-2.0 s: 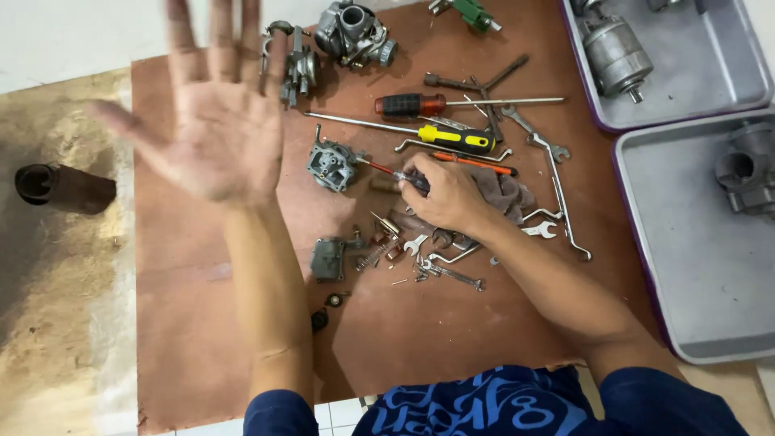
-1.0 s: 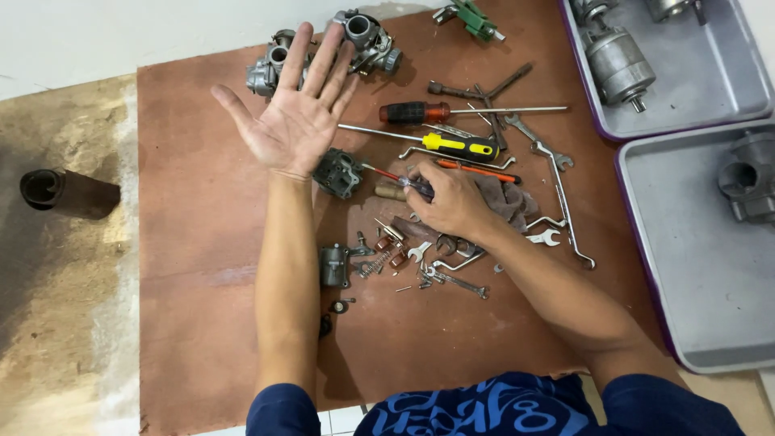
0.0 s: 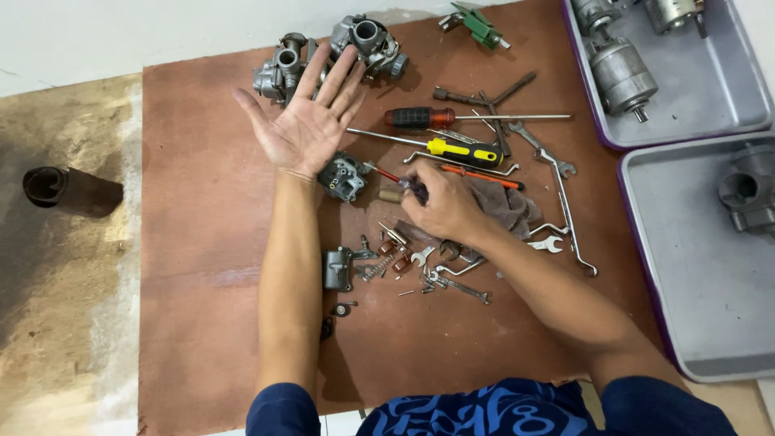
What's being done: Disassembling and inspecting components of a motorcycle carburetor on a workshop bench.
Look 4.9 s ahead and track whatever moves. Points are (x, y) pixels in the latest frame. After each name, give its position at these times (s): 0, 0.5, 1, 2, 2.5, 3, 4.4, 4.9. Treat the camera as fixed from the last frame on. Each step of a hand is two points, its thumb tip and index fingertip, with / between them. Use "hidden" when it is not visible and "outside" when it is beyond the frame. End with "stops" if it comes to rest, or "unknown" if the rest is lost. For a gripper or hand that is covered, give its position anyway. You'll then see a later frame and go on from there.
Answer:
small red screwdriver: (400, 180) (354, 182) (356, 180) (370, 164) (369, 161) (357, 140) (354, 142) (369, 130)
left hand: (236, 90)/(326, 46) (231, 99)/(307, 44) (231, 98)/(306, 44) (225, 91)/(306, 40) (223, 91)/(308, 38) (231, 89)/(323, 33) (224, 88)/(318, 29) (225, 91)/(311, 26)
right hand: (408, 190)/(407, 180) (356, 193)/(360, 162) (358, 188)/(360, 161) (373, 174)/(372, 158) (366, 170)/(366, 158) (344, 150)/(353, 146) (333, 159)/(350, 146) (353, 148)/(349, 147)

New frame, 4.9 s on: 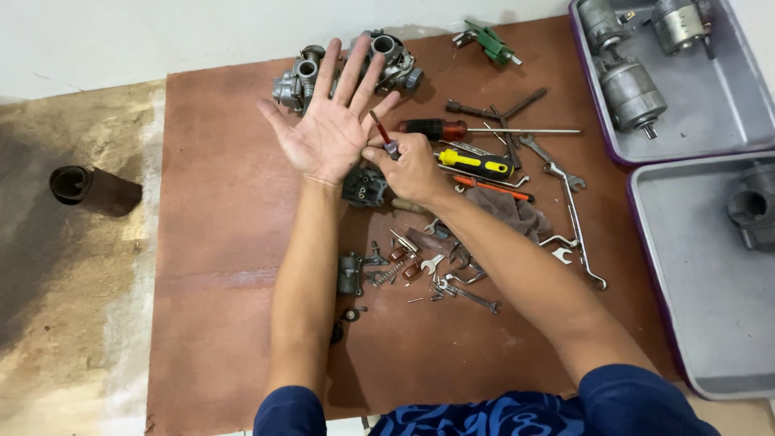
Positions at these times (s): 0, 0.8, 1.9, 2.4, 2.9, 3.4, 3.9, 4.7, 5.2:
small red screwdriver: (386, 138) (389, 133) (379, 180) (394, 194) (387, 194) (377, 191) (366, 194) (376, 206) (373, 208)
left hand: (255, 95)/(337, 40) (257, 95)/(340, 40) (304, 83)/(362, 68) (388, 124)/(397, 130) (388, 121)/(395, 127) (386, 129)/(385, 145) (390, 137)/(387, 158) (397, 108)/(409, 149) (382, 109)/(409, 152)
right hand: (369, 155)/(366, 153) (364, 154)/(373, 155) (373, 205)/(370, 166) (395, 200)/(397, 196) (392, 199)/(389, 190) (391, 192)/(389, 185) (388, 190)/(384, 180) (368, 204)/(379, 195) (375, 203)/(368, 196)

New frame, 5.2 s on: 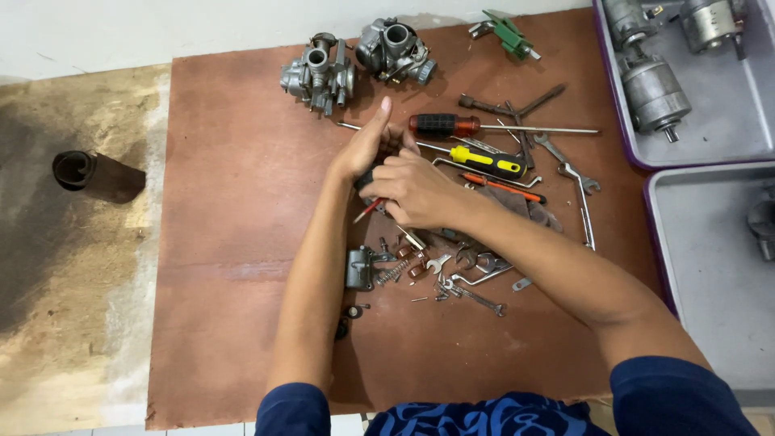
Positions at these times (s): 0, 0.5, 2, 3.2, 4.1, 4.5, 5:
small red screwdriver: (374, 205) (371, 204) (371, 202) (386, 327) (406, 179) (422, 155) (420, 158)
open grey carburetor body: (369, 183) (366, 184) (366, 183) (375, 189) (375, 188) (389, 174) (390, 180)
left hand: (387, 102)/(414, 148) (386, 101)/(414, 146) (385, 100)/(416, 143) (375, 99)/(413, 151) (359, 98)/(414, 126) (356, 89)/(414, 113) (369, 104)/(417, 130)
right hand: (377, 200)/(370, 192) (379, 200)/(372, 194) (379, 198)/(364, 190) (410, 315)/(397, 306) (390, 191)/(392, 175) (408, 170)/(406, 164) (406, 175)/(409, 173)

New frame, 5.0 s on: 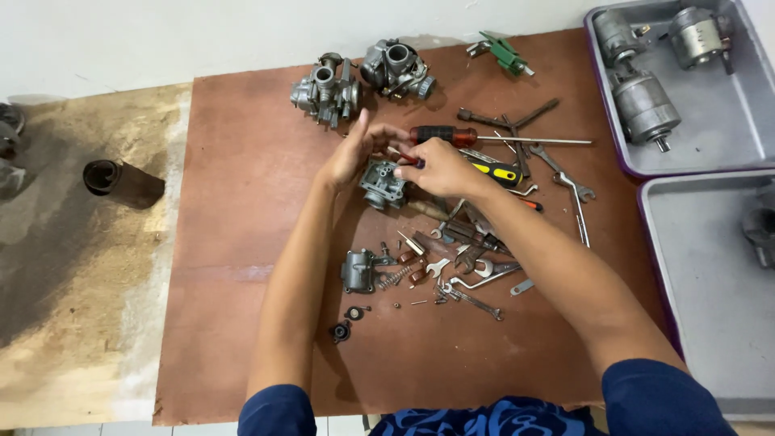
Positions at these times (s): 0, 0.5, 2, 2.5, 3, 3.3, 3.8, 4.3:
small red screwdriver: (412, 160) (428, 144) (403, 132) (390, 136) (379, 140) stops
left hand: (362, 107)/(409, 133) (363, 131)/(401, 145) (359, 140)/(393, 161) (360, 142)/(391, 163) (363, 144)/(393, 163) (369, 142)/(391, 158) (364, 140)/(388, 169) (366, 142)/(388, 167)
right hand: (398, 176)/(402, 174) (445, 160)/(430, 135) (394, 130)/(392, 87) (375, 139)/(372, 97) (366, 129)/(354, 103) (360, 136)/(342, 112) (366, 145)/(355, 110) (365, 142)/(358, 115)

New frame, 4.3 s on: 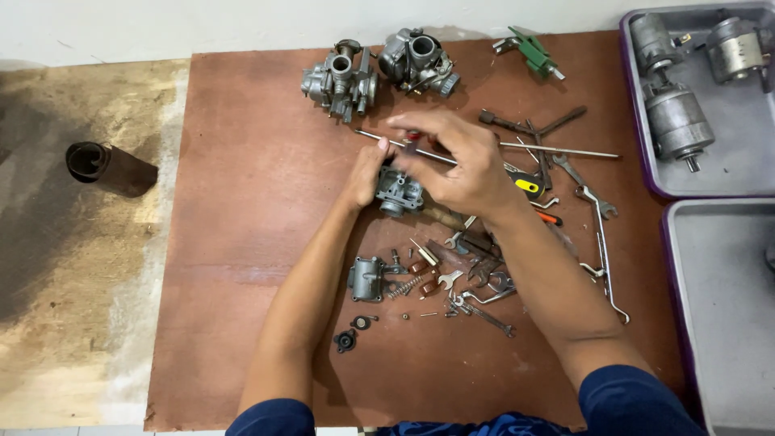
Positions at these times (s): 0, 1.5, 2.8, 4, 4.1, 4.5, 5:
right hand: (398, 146)/(394, 116) (398, 146)/(409, 122) (401, 142)/(400, 108) (405, 141)/(396, 110) (404, 146)/(397, 112) (398, 152)/(400, 118) (411, 139)/(406, 106)

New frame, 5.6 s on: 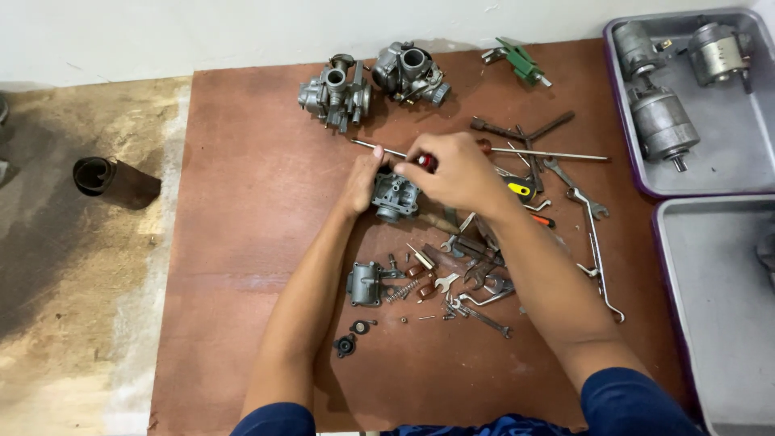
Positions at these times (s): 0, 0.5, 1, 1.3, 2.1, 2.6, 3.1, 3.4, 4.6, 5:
small red screwdriver: (424, 162) (411, 179) (413, 177) (412, 176) (413, 176) (428, 173) (412, 263) (410, 302) (418, 198) (419, 208)
slim brass jet tube: hidden hidden hidden hidden hidden (401, 189) hidden hidden (416, 302) (416, 302)
left hand: (382, 147)/(402, 171) (381, 149)/(401, 175) (381, 149)/(400, 179) (382, 149)/(402, 177) (382, 151)/(402, 177) (385, 151)/(406, 175) (385, 151)/(408, 179) (378, 148)/(402, 177) (364, 145)/(403, 155) (336, 138)/(392, 139)
right hand: (408, 163)/(407, 150) (402, 188)/(407, 185) (402, 185)/(406, 182) (404, 182)/(409, 182) (406, 182)/(412, 178) (412, 183)/(407, 182) (414, 269)/(417, 267) (424, 300)/(424, 299) (396, 217)/(409, 179) (411, 227)/(409, 188)

